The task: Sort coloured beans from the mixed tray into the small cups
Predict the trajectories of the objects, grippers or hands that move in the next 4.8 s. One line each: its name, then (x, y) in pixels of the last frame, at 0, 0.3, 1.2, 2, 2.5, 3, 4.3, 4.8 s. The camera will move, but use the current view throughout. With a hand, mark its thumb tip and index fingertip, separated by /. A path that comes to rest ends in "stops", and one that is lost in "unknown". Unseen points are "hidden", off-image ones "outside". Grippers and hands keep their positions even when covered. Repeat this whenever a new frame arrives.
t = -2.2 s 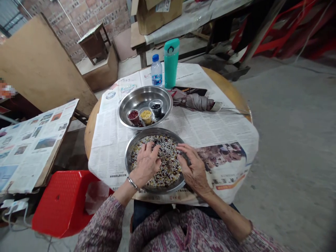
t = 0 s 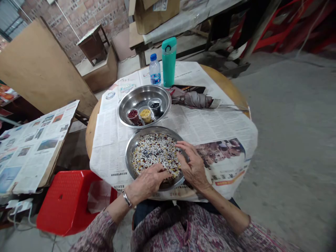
mixed coloured beans: (155, 155) (155, 151) (154, 152) (159, 161) (156, 157) (159, 157) (155, 163) (152, 158)
left hand: (164, 177)/(172, 178) (166, 160)/(173, 157) (171, 169)/(177, 168) (156, 145)/(158, 142) (155, 177)/(157, 174) (155, 161)/(156, 158) (145, 175)/(147, 176) (142, 174)/(144, 175)
right hand: (179, 153)/(174, 147) (179, 153)/(174, 146) (179, 153)/(174, 147) (179, 152)/(174, 146) (179, 153)/(173, 147) (178, 153)/(173, 147) (174, 157)/(173, 152) (161, 173)/(155, 172)

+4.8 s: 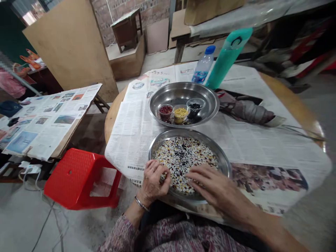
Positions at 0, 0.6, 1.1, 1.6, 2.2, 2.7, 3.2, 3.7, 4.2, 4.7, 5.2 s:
mixed coloured beans: (185, 160) (181, 164) (187, 158) (181, 167) (181, 166) (188, 155) (179, 163) (183, 157) (181, 167) (189, 156) (182, 167)
left hand: (168, 174)/(171, 176) (168, 174)/(170, 175) (168, 174)/(168, 167) (168, 172)/(166, 165) (168, 171)/(169, 168) (168, 171)/(169, 166) (168, 171)/(169, 167) (168, 171)/(169, 168) (168, 171)/(169, 169) (169, 172)/(167, 165) (168, 171)/(168, 166)
right hand: (193, 180)/(185, 177) (187, 155)/(184, 149) (172, 182)/(165, 182) (185, 156)/(179, 155) (181, 150)/(175, 147) (174, 179)/(168, 179) (186, 158)/(182, 153) (187, 176)/(183, 179) (182, 147)/(175, 144) (169, 168)/(165, 167) (178, 155)/(174, 152)

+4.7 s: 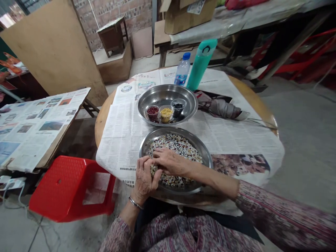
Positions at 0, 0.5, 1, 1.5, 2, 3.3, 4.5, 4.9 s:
mixed coloured beans: (176, 153) (170, 164) (173, 156) (172, 166) (175, 155) (172, 166) (170, 163) (175, 154)
right hand: (159, 166)/(155, 165) (167, 153)/(163, 150) (177, 179)/(172, 183) (166, 159)/(161, 156) (159, 174)/(156, 176) (158, 157)/(154, 154) (170, 145)/(168, 141) (159, 174)/(156, 175)

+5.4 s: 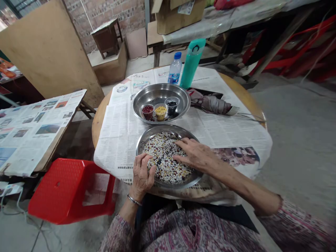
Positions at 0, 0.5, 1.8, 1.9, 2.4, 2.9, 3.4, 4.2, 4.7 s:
mixed coloured beans: (165, 157) (169, 149) (165, 155) (164, 155) (164, 157) (167, 162) (165, 153) (166, 148) (169, 157)
left hand: (153, 165)/(153, 157) (153, 165)/(153, 158) (153, 165)/(155, 160) (153, 165)/(155, 160) (153, 165)/(155, 161) (153, 166)/(151, 156) (164, 173)/(163, 157) (175, 162)/(177, 153) (166, 144)/(163, 135)
right hand: (177, 153)/(175, 148) (158, 166)/(154, 167) unknown

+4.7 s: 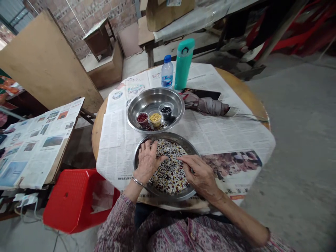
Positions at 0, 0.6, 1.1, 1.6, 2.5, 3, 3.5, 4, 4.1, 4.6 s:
left hand: (163, 154)/(160, 144) (166, 176)/(168, 177) (160, 156)/(163, 150) (158, 171)/(164, 166) (148, 177)/(151, 173) (148, 177)/(145, 169) (155, 179)/(156, 183) stops
right hand: (186, 163)/(176, 158) (179, 166)/(174, 166) (173, 150)/(167, 148) (172, 158)/(166, 159) (159, 157)/(154, 154) (164, 175)/(162, 176) (165, 163)/(160, 159) (172, 162)/(171, 161) (170, 174)/(168, 171) (160, 151)/(157, 152)

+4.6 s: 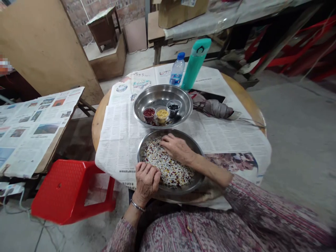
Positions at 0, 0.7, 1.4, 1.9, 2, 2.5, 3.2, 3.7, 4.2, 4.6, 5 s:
mixed coloured beans: (168, 165) (169, 159) (167, 162) (173, 154) (172, 157) (166, 157) (168, 157) (171, 160) (169, 154) stops
left hand: (158, 171)/(160, 175) (156, 171)/(157, 171) (156, 170)/(157, 171) (156, 170)/(157, 170) (156, 170)/(157, 170) (167, 175)/(167, 170) (183, 161)/(182, 147) (163, 149)/(165, 138) (167, 167)/(175, 166) (166, 164)/(167, 160) (174, 157)/(178, 157)
right hand: (164, 146)/(161, 147) (163, 160)/(159, 159) (161, 159)/(157, 145) (153, 171)/(144, 159) (155, 168)/(147, 155) (175, 161)/(169, 152) (195, 159)/(186, 155) (192, 158)/(187, 152) (189, 159)/(184, 153) (185, 159)/(180, 156) (189, 159)/(182, 154)

